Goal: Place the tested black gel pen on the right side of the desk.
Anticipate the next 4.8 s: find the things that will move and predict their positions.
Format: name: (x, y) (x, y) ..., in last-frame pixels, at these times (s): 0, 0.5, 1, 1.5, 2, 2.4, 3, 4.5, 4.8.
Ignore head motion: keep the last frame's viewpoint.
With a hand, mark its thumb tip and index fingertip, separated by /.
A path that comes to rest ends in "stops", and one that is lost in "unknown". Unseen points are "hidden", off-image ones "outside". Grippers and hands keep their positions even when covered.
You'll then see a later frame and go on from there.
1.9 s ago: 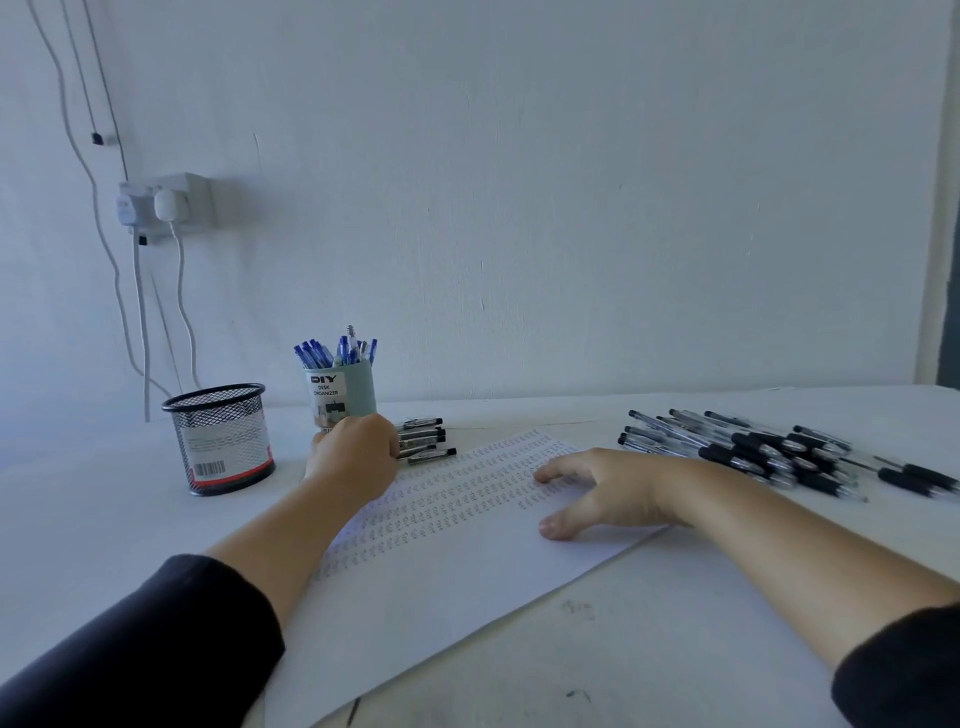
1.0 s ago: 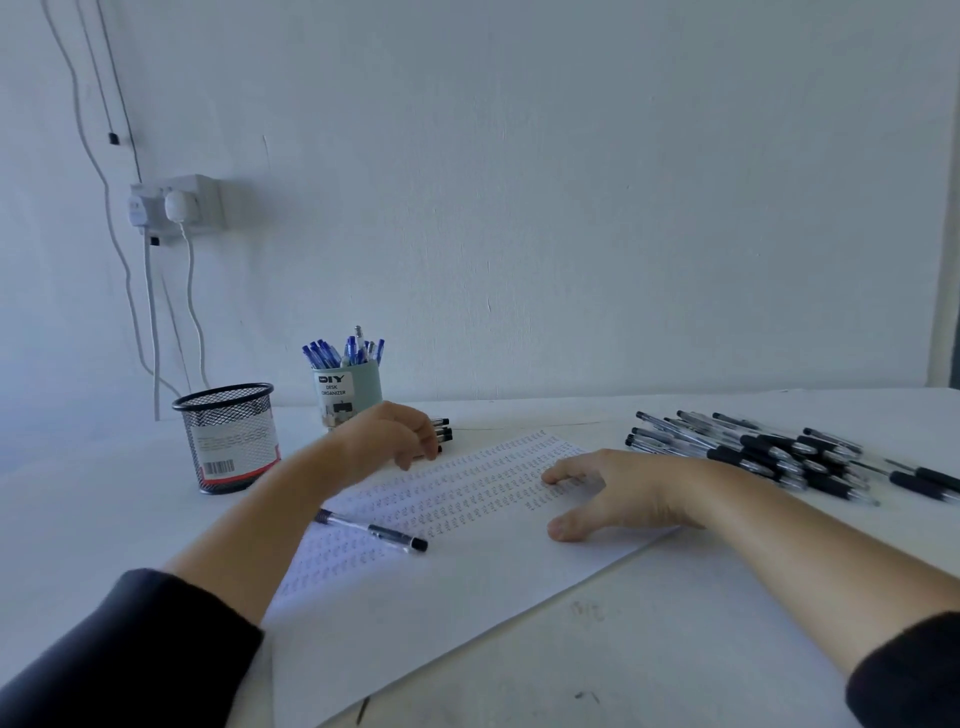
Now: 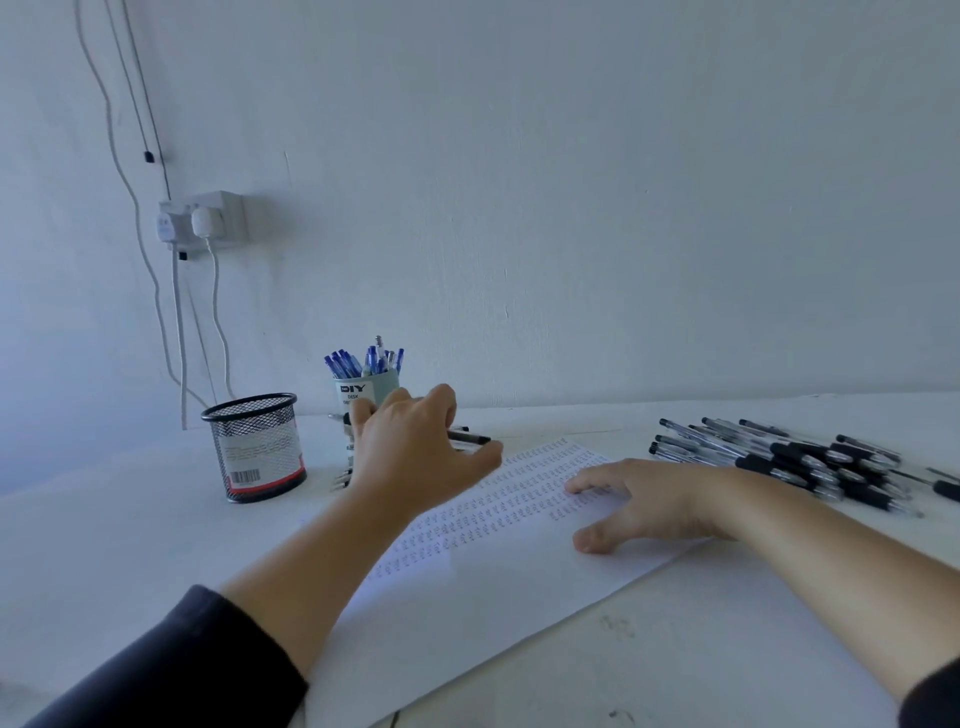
black gel pen: (450, 435) (469, 438) (454, 417) (475, 440) (484, 446) stops
left hand: (501, 438)/(440, 434) (466, 447)/(473, 412) (503, 410)/(505, 421) (532, 452)/(530, 463) (534, 497)/(537, 491) (537, 500)/(541, 497) (537, 498)/(540, 497) (543, 502)/(546, 503) (538, 493)/(541, 492)

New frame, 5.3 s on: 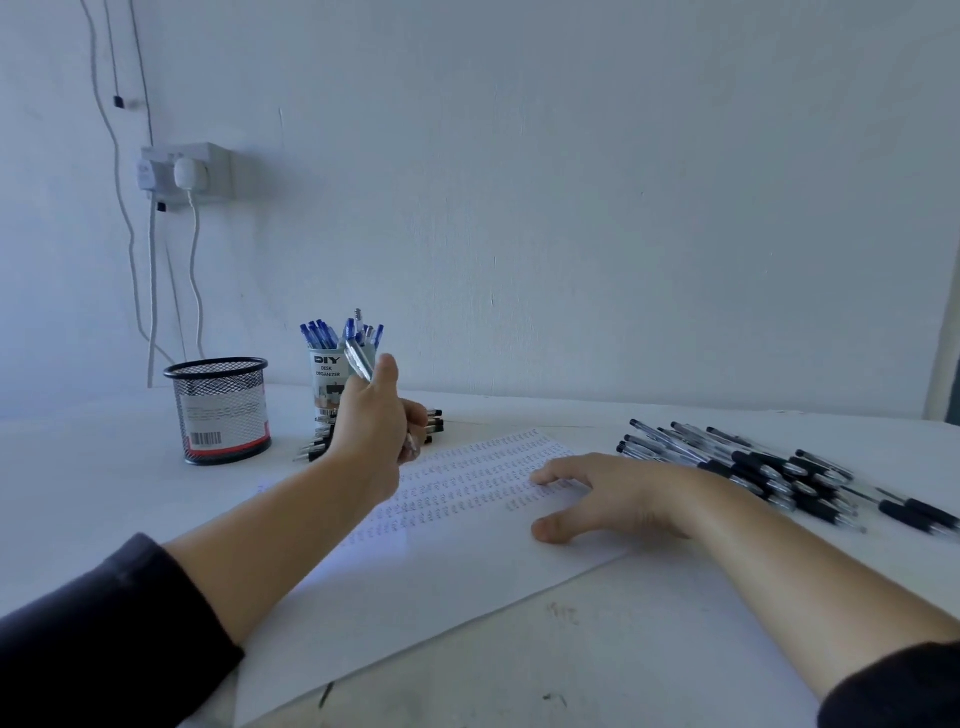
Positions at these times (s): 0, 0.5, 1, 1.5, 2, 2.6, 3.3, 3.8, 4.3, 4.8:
black gel pen: (374, 384) (396, 401) (464, 425) (635, 414) hidden hidden hidden hidden hidden hidden
black gel pen: hidden hidden hidden hidden hidden (384, 439) (394, 397) (411, 414) (416, 389) (426, 424)
left hand: (386, 363)/(399, 381) (398, 382)/(418, 403) (492, 406)/(451, 390) (464, 395)/(468, 413) (461, 411)/(469, 424) (365, 433)/(376, 432) (393, 419)/(387, 415) (451, 419)/(390, 440) (438, 373)/(448, 367) (493, 464)/(490, 458)
right hand: (525, 531)/(519, 476) (524, 531)/(517, 475) (520, 432)/(511, 429) (669, 418)/(668, 418) (707, 449)/(710, 441) (510, 516)/(519, 468) (514, 516)/(520, 470) (517, 517)/(519, 474) stops

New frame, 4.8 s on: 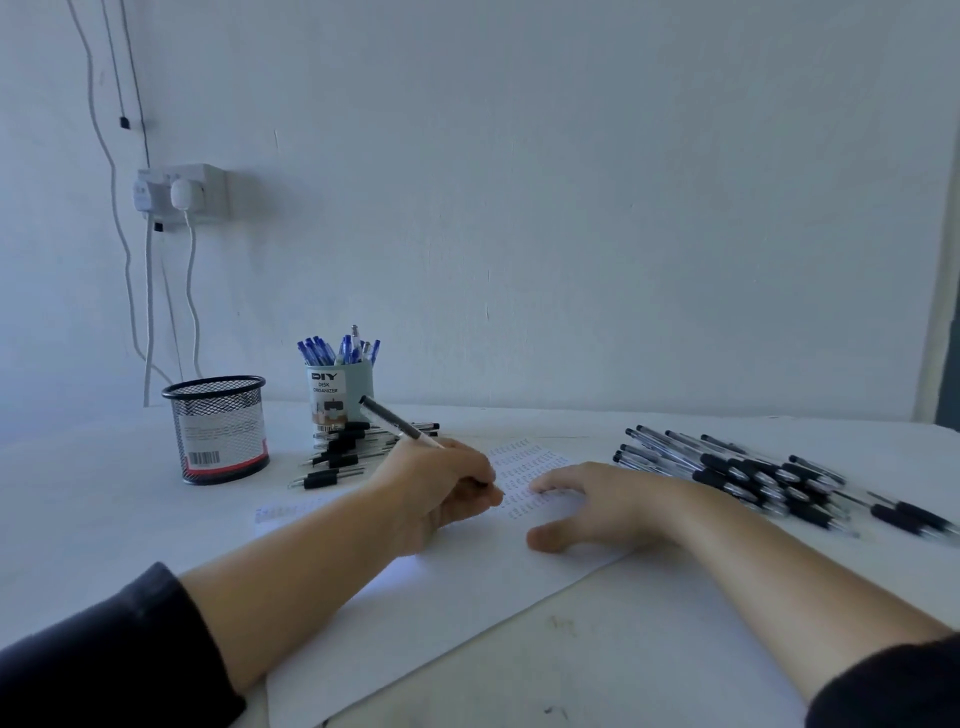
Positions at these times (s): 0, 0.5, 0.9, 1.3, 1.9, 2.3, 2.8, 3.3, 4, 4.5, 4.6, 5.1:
black gel pen: (425, 440) (447, 445) (450, 448) (450, 447) (450, 448) (451, 447) (453, 448) (456, 450) (381, 413) (405, 427) (406, 429) (449, 436)
left hand: (492, 478)/(489, 472) (493, 495)/(493, 489) (492, 499)/(495, 493) (493, 498)/(495, 492) (495, 498)/(498, 494) (494, 497)/(497, 494) (497, 498)/(501, 496) (498, 500)/(503, 498) (426, 424)/(437, 427) (395, 392)/(413, 408) (400, 394)/(414, 411) (440, 408)/(438, 417)
right hand: (519, 537)/(520, 482) (520, 543)/(520, 479) (521, 542)/(521, 480) (522, 541)/(521, 478) (520, 541)/(520, 478) (521, 542)/(523, 478) (520, 540)/(522, 478) (519, 541)/(521, 478) (525, 541)/(523, 478) (527, 493)/(534, 474) (527, 492)/(532, 477) (525, 470)/(533, 466)

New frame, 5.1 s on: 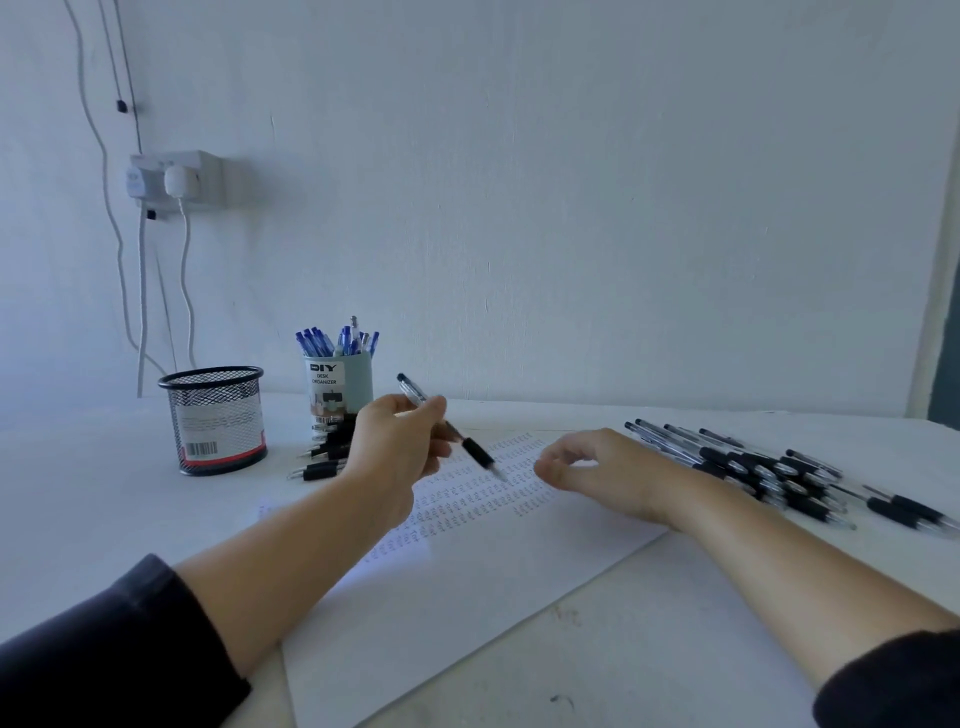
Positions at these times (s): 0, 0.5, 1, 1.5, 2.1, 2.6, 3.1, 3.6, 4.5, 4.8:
black gel pen: (450, 428) (572, 411) hidden hidden hidden hidden hidden hidden hidden hidden
black gel pen: hidden hidden hidden hidden (383, 453) (388, 394) (397, 421) (415, 416) (448, 432) (448, 434)
left hand: (441, 400)/(440, 409) (463, 406)/(459, 404) (464, 436)/(467, 441) (419, 411)/(426, 414) (368, 454)/(376, 464) (375, 397)/(376, 401) (452, 429)/(377, 451) (407, 401)/(410, 407) (502, 479)/(496, 468) (492, 482)/(491, 477)
right hand: (527, 462)/(533, 458) (609, 423)/(612, 440) (752, 449)/(751, 440) (551, 458)/(562, 414) (512, 501)/(519, 474) (512, 503)/(517, 470) (514, 501)/(518, 472) (514, 519)/(521, 467) (506, 529)/(526, 458) (512, 530)/(533, 464)

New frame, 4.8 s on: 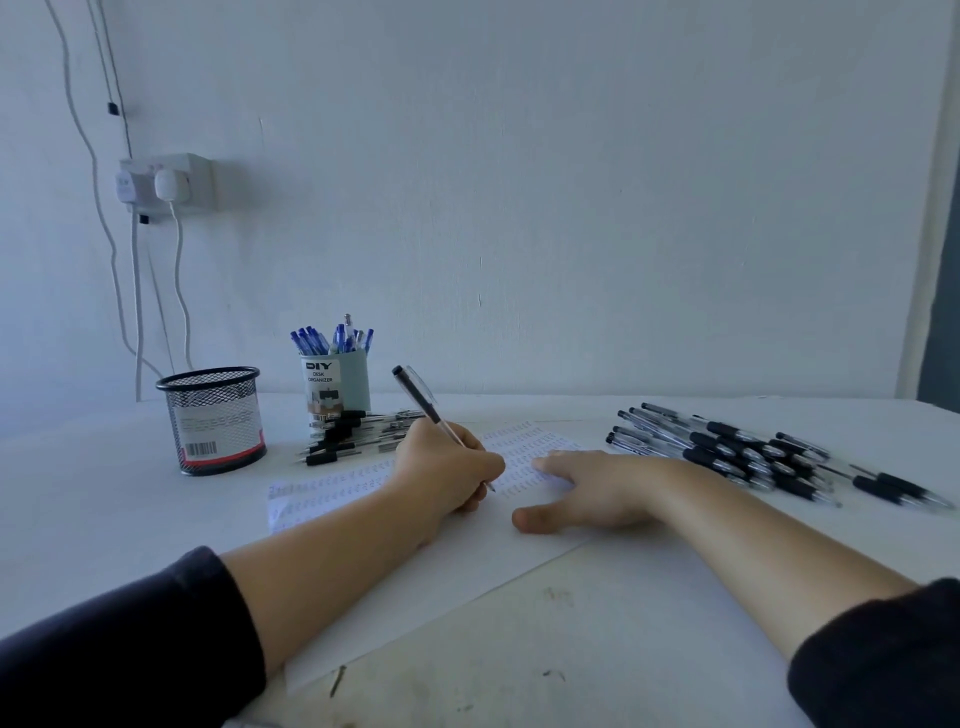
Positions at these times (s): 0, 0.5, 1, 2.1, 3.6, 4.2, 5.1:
black gel pen: (442, 426) (445, 427) (446, 429) (452, 429) (388, 424) (425, 425) (687, 415)
left hand: (487, 472)/(485, 467) (487, 475)/(487, 468) (488, 473)/(487, 469) (494, 476)/(495, 475) (389, 386)/(407, 391) (429, 387)/(443, 403) (453, 434)/(458, 434)
right hand: (507, 518)/(527, 454) (504, 518)/(527, 455) (504, 517)/(528, 455) (505, 517)/(529, 455) (517, 526)/(527, 455) (503, 481)/(517, 444) (734, 421)/(728, 417)

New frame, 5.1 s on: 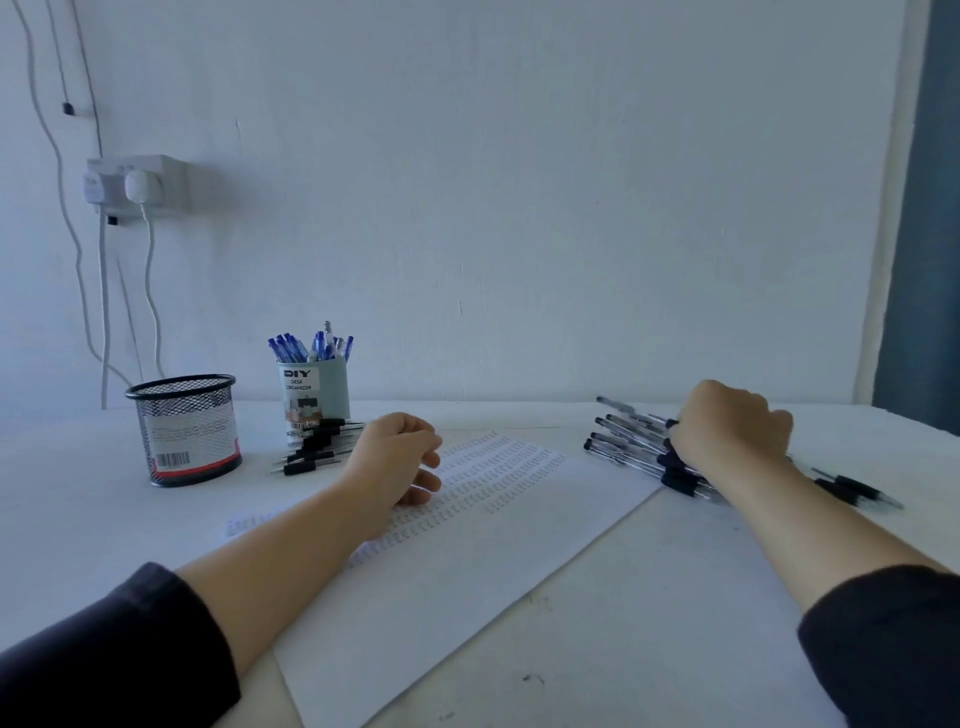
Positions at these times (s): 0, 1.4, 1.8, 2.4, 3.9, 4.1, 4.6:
black gel pen: hidden (360, 448) (373, 412) (385, 422) (423, 438) stops
left hand: (433, 442)/(439, 442) (339, 448)/(350, 455) (375, 406)/(367, 410) (440, 431)/(374, 440) (466, 483)/(464, 478) stops
right hand: (704, 427)/(699, 423) (497, 523)/(488, 475) (498, 525)/(489, 475) (499, 528)/(488, 476) (497, 520)/(492, 470) stops

